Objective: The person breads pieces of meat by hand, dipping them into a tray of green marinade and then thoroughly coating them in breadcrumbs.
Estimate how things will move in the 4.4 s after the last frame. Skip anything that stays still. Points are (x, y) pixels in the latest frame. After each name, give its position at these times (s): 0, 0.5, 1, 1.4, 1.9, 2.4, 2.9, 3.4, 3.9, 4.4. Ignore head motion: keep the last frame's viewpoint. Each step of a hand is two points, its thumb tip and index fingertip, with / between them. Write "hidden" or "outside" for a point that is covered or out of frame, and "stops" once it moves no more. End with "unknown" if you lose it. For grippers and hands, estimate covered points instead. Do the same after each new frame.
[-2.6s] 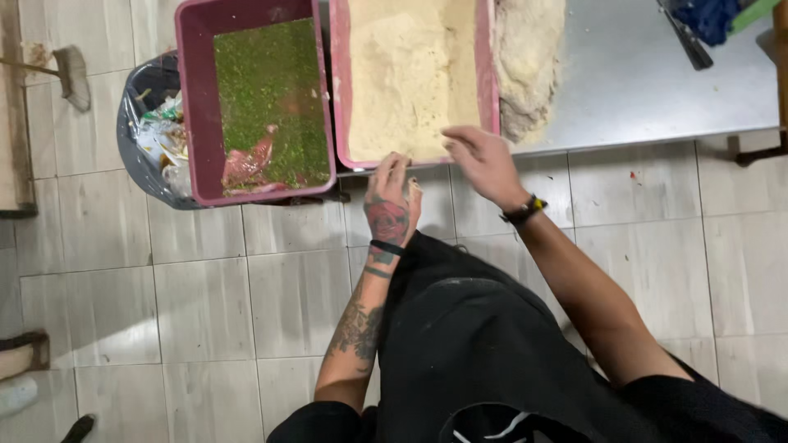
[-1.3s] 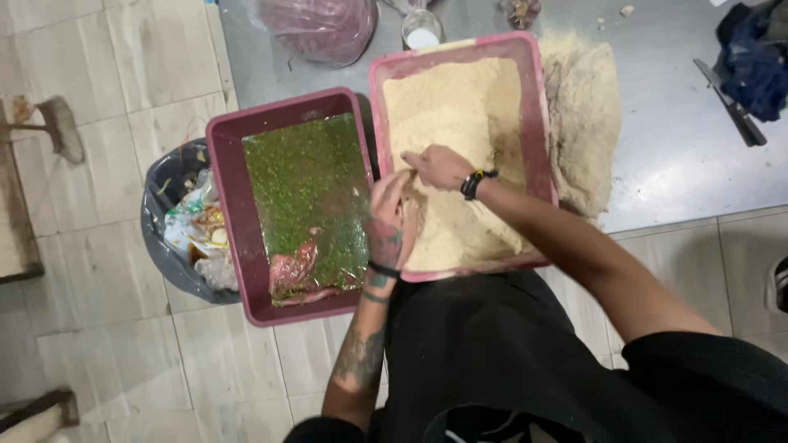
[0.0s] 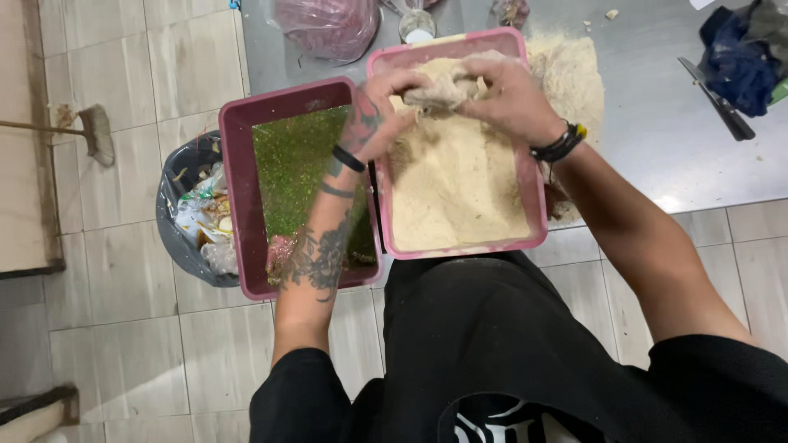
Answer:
thin meat cutlet: (441, 95) (460, 170) (460, 170) (460, 170) hidden hidden hidden hidden hidden hidden
left hand: (419, 119)/(432, 97) (441, 160)/(420, 127) (430, 123)/(428, 93) (434, 184)/(421, 158) (420, 183)/(410, 145) (412, 180)/(405, 146) (415, 177)/(405, 148) stops
right hand: (457, 115)/(454, 106) (462, 145)/(465, 123) (453, 110)/(439, 94) (477, 180)/(473, 154) (427, 191)/(446, 209) (417, 132)/(436, 154) (418, 185)/(431, 197) (417, 159)/(438, 175) (416, 160)/(434, 173) (423, 189)/(441, 205)

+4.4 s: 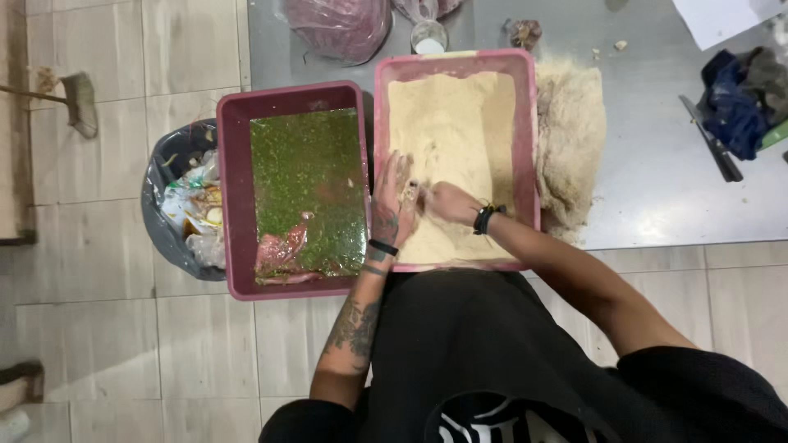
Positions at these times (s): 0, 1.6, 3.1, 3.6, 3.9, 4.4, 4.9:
thin meat cutlet: hidden (588, 50) hidden (570, 160) stops
large thin meat slice: (281, 250) (281, 250) (281, 250) (296, 252) (291, 233) (270, 183) (411, 159)
left hand: (420, 197)/(406, 168) (405, 194)/(392, 165) (214, 267)/(215, 244) (285, 261)/(281, 248) (267, 242)/(264, 235) (270, 206)/(265, 198) (367, 207)/(368, 206)
right hand: (421, 205)/(437, 223) (595, 66)/(623, 65) (292, 248)/(293, 241) (277, 249)/(285, 246) (293, 245)/(296, 237) (263, 186)/(257, 177) (433, 139)/(441, 137)

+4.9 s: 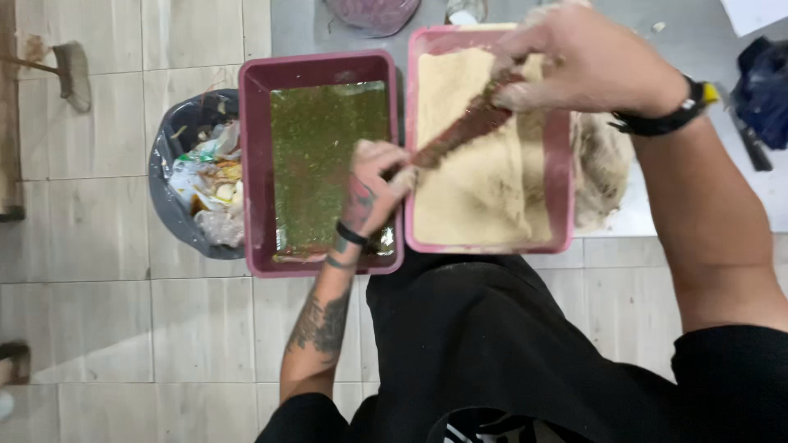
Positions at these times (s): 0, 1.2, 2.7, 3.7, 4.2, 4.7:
large thin meat slice: (465, 127) (474, 193) hidden hidden hidden hidden
left hand: (412, 177)/(412, 177) (475, 168)/(471, 137) (444, 162)/(441, 123) (448, 166)/(442, 126) stops
right hand: (505, 101)/(514, 99) (496, 207)/(514, 181) (494, 184)/(508, 176) (466, 146)/(469, 160) (434, 183)/(446, 200) (483, 124)/(502, 123)

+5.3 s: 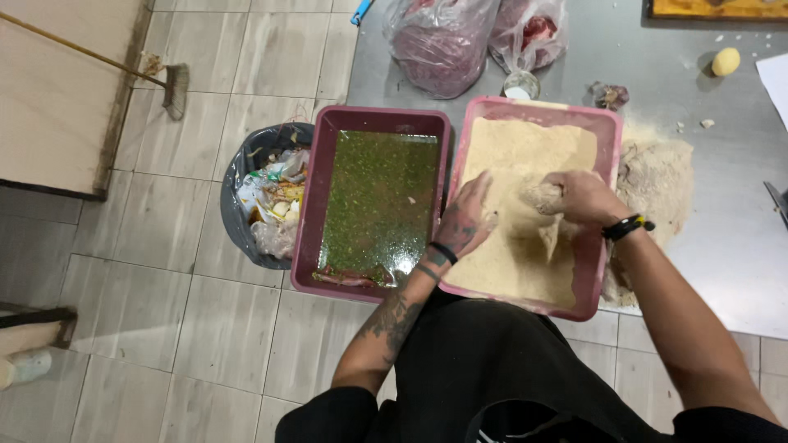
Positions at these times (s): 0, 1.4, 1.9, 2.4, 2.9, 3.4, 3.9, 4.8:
left hand: (497, 223)/(493, 178) (543, 137)/(533, 111) (502, 239)/(488, 206) (494, 230)/(496, 189) (494, 228)/(488, 192) stops
right hand: (539, 218)/(543, 202) (515, 139)/(523, 127) (543, 249)/(551, 241) (493, 226)/(510, 247) (487, 170)/(500, 192) (484, 207)/(490, 234) (492, 213)/(504, 235) (508, 196)/(526, 171)

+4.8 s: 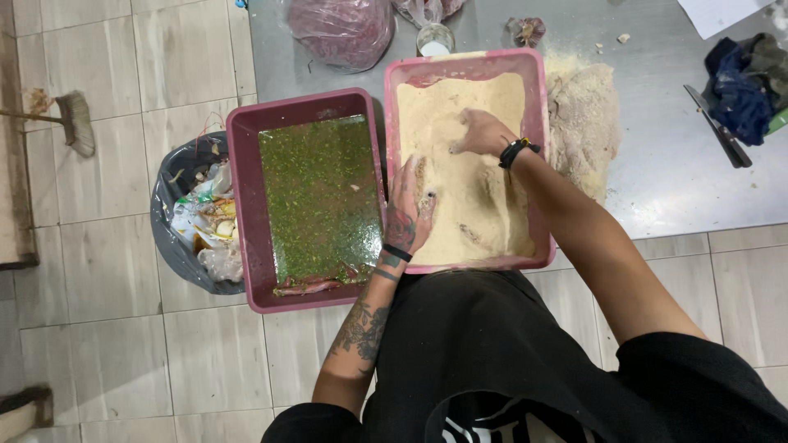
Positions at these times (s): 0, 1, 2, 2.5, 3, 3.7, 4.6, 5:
large thin meat slice: hidden (500, 164) (626, 139) (582, 139) (587, 156) stops
small thin meat slice: (307, 288) (307, 288) (307, 288) (307, 288) (307, 288) (297, 260) (296, 217) (297, 183)
left hand: (434, 200)/(417, 162) (440, 201)/(414, 164) (435, 198)/(411, 164) (443, 204)/(422, 170) (253, 259)/(247, 238) (305, 277)/(302, 265) (294, 235)/(288, 238) (276, 219)/(278, 201)
right hand: (446, 159)/(459, 128) (502, 147)/(515, 149) (674, 100)/(687, 99) (574, 78)/(598, 37) (337, 265)/(335, 251) (306, 261)/(314, 268) (305, 222)/(312, 222) (297, 200)/(297, 194)

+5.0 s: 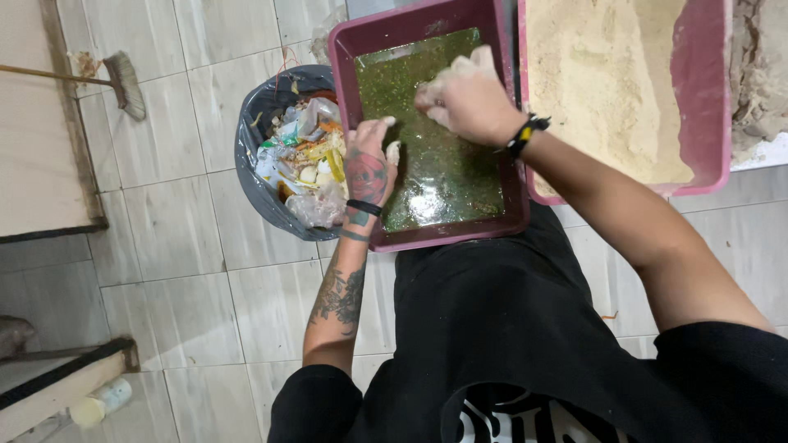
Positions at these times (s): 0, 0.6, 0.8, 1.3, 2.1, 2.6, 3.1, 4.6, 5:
small thin meat slice: (424, 101) (438, 186) (462, 167) (625, 49) (617, 96) (617, 96) hidden hidden (642, 43)
left hand: (392, 148)/(396, 127) (435, 206)/(439, 189) (446, 188)/(447, 180) (573, 75)/(590, 61) (601, 11)/outside (577, 111)/(564, 98) (598, 109)/(567, 82) (581, 109)/(565, 53) (575, 110)/(563, 57)
right hand: (420, 122)/(419, 117) (452, 198)/(461, 202) (478, 176)/(482, 176) (643, 94)/(625, 93) outside (622, 84)/(610, 59) (630, 151)/(633, 98) (583, 77)/(586, 45) (660, 54)/(659, 34)

